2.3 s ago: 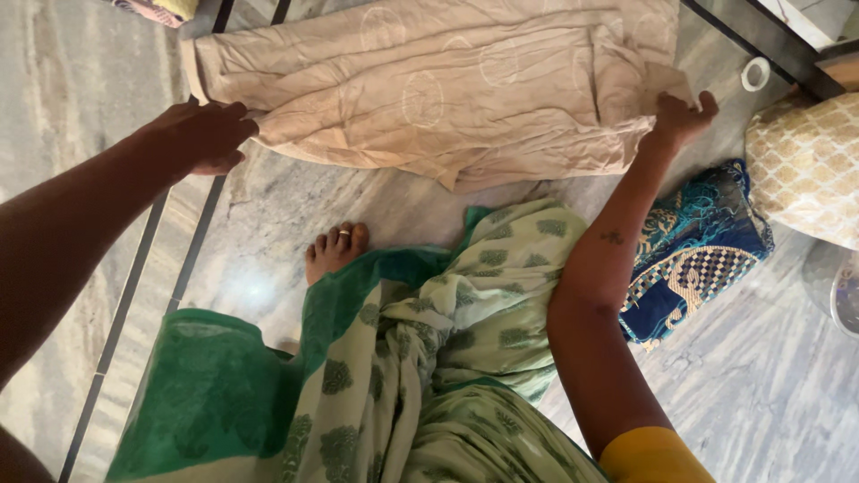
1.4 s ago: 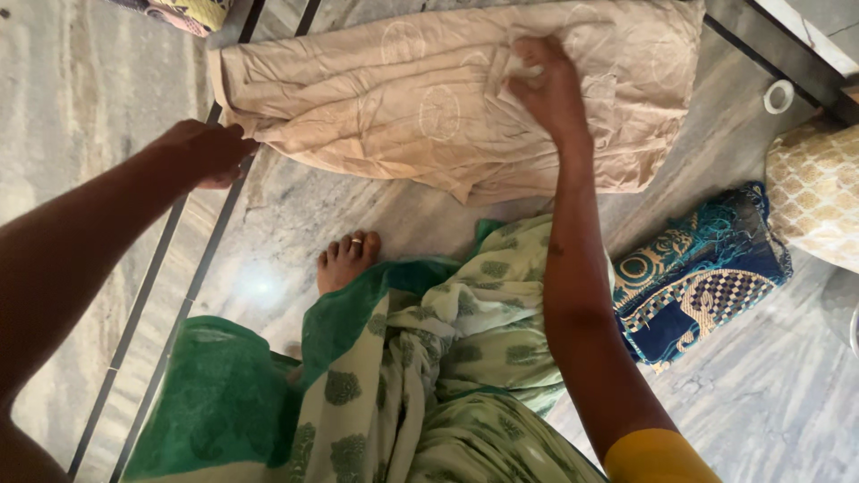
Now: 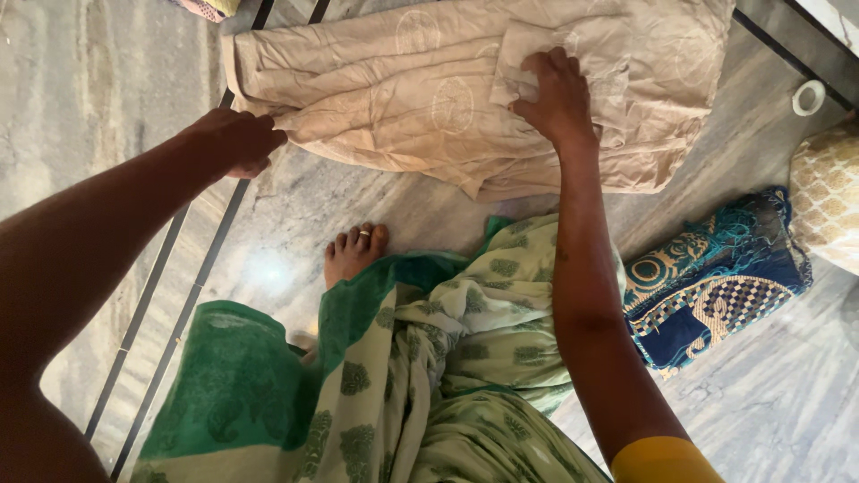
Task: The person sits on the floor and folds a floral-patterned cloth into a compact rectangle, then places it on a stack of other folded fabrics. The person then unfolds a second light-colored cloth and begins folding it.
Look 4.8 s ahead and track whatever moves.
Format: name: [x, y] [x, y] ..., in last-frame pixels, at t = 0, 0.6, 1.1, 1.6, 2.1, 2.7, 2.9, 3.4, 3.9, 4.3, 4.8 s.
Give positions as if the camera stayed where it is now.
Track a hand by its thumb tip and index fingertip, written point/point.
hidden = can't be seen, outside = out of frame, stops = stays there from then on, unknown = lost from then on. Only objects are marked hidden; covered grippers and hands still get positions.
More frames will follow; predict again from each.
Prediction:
left hand: [266, 166]/[278, 140] [263, 168]/[276, 145] [260, 170]/[270, 150] [264, 174]/[273, 153] [261, 168]/[270, 144] [284, 174]/[292, 149] [274, 174]/[286, 150] stops
right hand: [514, 109]/[528, 70] [571, 51]/[582, 46] [514, 116]/[518, 81] [535, 93]/[539, 68] [814, 80]/[816, 90] [637, 99]/[650, 84] [647, 98]/[665, 77] [714, 128]/[748, 136] [710, 112]/[756, 126] [785, 84]/[843, 90] [719, 74]/[748, 61]

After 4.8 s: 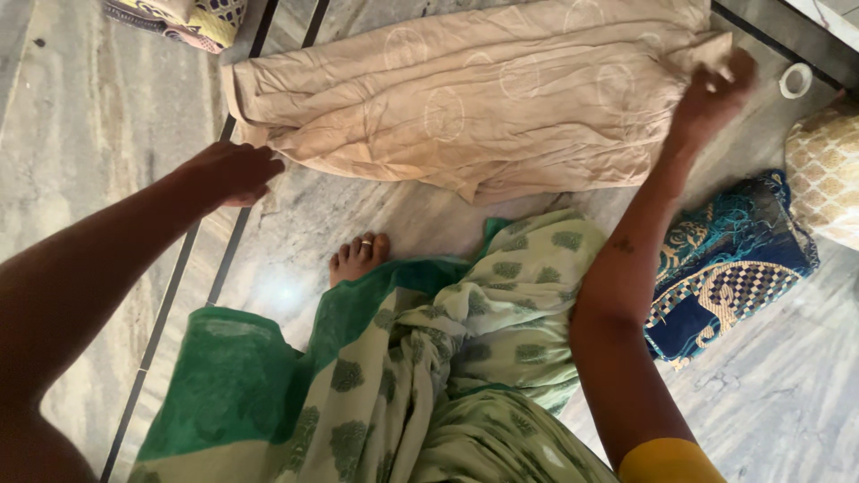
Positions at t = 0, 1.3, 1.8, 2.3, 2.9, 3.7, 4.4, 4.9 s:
beige garment with white circle print: [476, 105] [478, 112] [483, 115] [479, 112] [477, 105] [483, 105] [462, 114] [458, 111]
left hand: [265, 193]/[275, 171] [312, 138]/[313, 123] [360, 131]/[367, 110] [359, 124]/[357, 110] [357, 104]/[354, 86] [357, 107]/[346, 97] [337, 104]/[334, 91] [316, 113]/[318, 94]
right hand: [700, 60]/[727, 45] [439, 163]/[442, 161] [491, 107]/[494, 104] [492, 109]/[489, 103] [475, 121]/[476, 111] [450, 209]/[447, 204] [428, 230]/[437, 231] [622, 112]/[620, 107]

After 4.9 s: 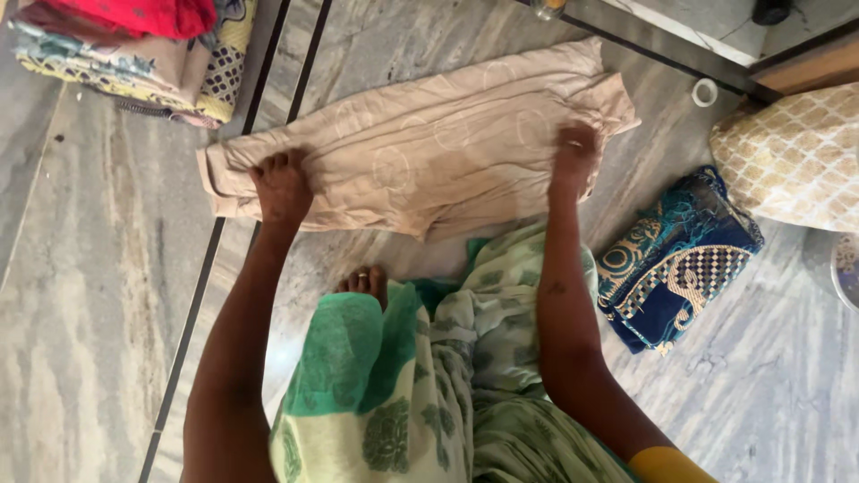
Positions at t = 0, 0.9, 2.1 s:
beige garment with white circle print: [425, 150] [444, 149] [435, 155]
left hand: [298, 171]/[298, 154] [429, 253]/[439, 233] [423, 252]/[430, 236]
right hand: [570, 129]/[568, 125] [639, 107]/[631, 108] [622, 110]/[646, 117]

